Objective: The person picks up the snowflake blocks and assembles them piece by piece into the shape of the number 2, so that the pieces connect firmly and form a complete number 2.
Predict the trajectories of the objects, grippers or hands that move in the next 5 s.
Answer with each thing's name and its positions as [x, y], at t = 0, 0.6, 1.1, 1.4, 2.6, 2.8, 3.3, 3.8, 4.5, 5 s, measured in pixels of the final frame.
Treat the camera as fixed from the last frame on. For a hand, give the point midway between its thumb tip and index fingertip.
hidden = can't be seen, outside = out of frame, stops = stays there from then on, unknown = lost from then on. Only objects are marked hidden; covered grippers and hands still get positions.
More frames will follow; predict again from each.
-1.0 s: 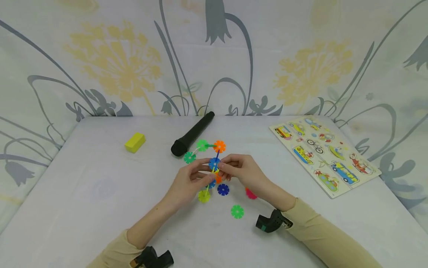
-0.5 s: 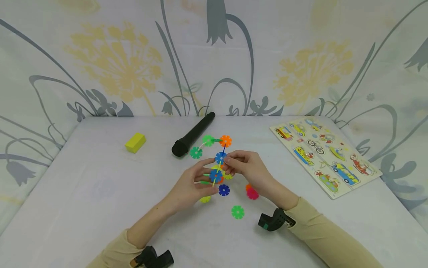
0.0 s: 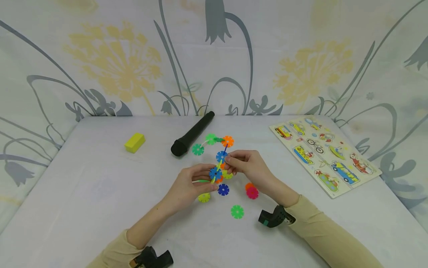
multicolored snowflake block chain: [221, 156] [220, 152] [217, 148] [216, 147] [213, 144] [214, 145] [216, 147] [217, 147] [213, 145] [219, 149]
orange snowflake block: [224, 167] [224, 167] [225, 166] [226, 168] [208, 185] stops
left hand: [219, 176] [217, 171] [214, 167] [213, 165] [212, 162] [213, 162] [214, 165] [214, 166] [212, 163] [215, 166]
right hand: [226, 160] [230, 153] [227, 165] [228, 169] [211, 190] [209, 189] [208, 187] [208, 185] [209, 187] [219, 168]

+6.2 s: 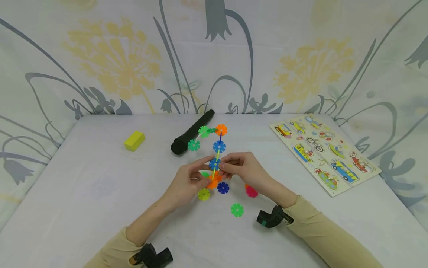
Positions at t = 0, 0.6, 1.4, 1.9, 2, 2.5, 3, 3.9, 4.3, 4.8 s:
yellow snowflake block: hidden [228, 173] [228, 173] [219, 178] [216, 185] [207, 193] [209, 191] [208, 190] [208, 189] [209, 187]
right hand: [221, 166] [231, 166] [230, 173] [221, 176] [218, 182] [210, 190] stops

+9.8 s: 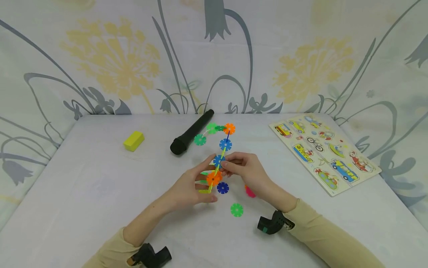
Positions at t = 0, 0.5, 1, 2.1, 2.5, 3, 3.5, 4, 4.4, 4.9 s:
multicolored snowflake block chain: [225, 145] [224, 146] [224, 146] [221, 144] [219, 140] [217, 137] stops
pink snowflake block: [250, 192] [250, 192] [250, 192] [252, 189] [239, 188] [208, 192] [204, 193] stops
left hand: [219, 173] [218, 173] [217, 174] [215, 170] [215, 167] [213, 163] stops
right hand: [223, 163] [224, 164] [224, 164] [251, 190] [240, 190] [208, 195] [206, 195] [205, 195] [205, 193] [205, 189]

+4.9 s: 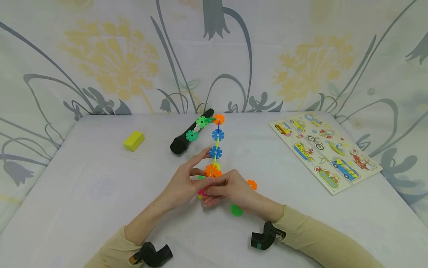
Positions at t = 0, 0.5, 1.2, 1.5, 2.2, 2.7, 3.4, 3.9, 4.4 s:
multicolored snowflake block chain: [218, 135] [214, 132] [215, 134] [222, 138] [223, 155] [223, 155] [223, 155] [223, 155] [223, 151]
left hand: [214, 163] [213, 160] [212, 162] [213, 164] [214, 173] stops

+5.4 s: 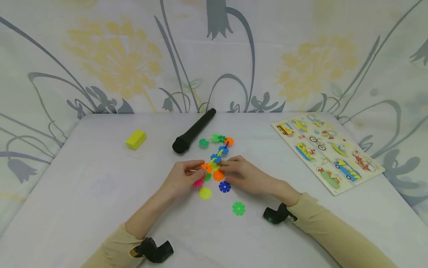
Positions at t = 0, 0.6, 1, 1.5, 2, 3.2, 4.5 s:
orange snowflake block: [219, 176] [218, 186] [227, 187] [228, 188] [228, 188] [242, 187] hidden
dark blue snowflake block: [225, 187] [227, 196] [236, 199] stops
green snowflake block: [207, 177] [205, 180] [204, 180] [201, 182] [203, 182] [233, 185] [207, 184]
left hand: [208, 166] [207, 167] [207, 167] [204, 165] [204, 166] [202, 181] [201, 184]
right hand: [223, 174] [215, 189] [222, 191] [212, 193] [213, 192] [233, 182] [210, 182]

